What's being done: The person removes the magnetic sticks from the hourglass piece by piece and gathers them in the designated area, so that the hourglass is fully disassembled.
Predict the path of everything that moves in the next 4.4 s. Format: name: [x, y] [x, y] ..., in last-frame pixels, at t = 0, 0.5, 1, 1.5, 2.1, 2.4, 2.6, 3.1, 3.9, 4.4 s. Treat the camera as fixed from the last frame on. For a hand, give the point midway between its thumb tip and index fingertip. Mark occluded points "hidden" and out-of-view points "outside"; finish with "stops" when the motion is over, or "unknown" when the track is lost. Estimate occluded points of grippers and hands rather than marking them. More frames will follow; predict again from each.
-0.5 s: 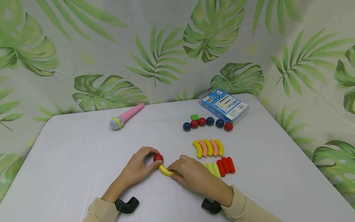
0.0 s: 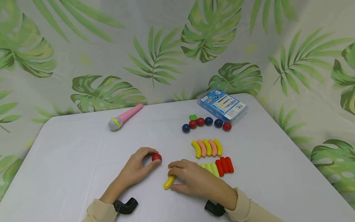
yellow curved magnetic stick: [170, 181] [174, 182] [189, 160] [217, 143] [224, 145] stops
red magnetic ball: [156, 158] [156, 159] [157, 158] [157, 158] [157, 158] [157, 158] [157, 159] [158, 158] [165, 147] hidden
left hand: [162, 157] [162, 157] [162, 157] [162, 157] [162, 156] [162, 156] [163, 156] [164, 157] [169, 146] unknown
right hand: [173, 180] [173, 186] [188, 162] [215, 144] [222, 144] [223, 144] [225, 142] [228, 139] [228, 138] unknown

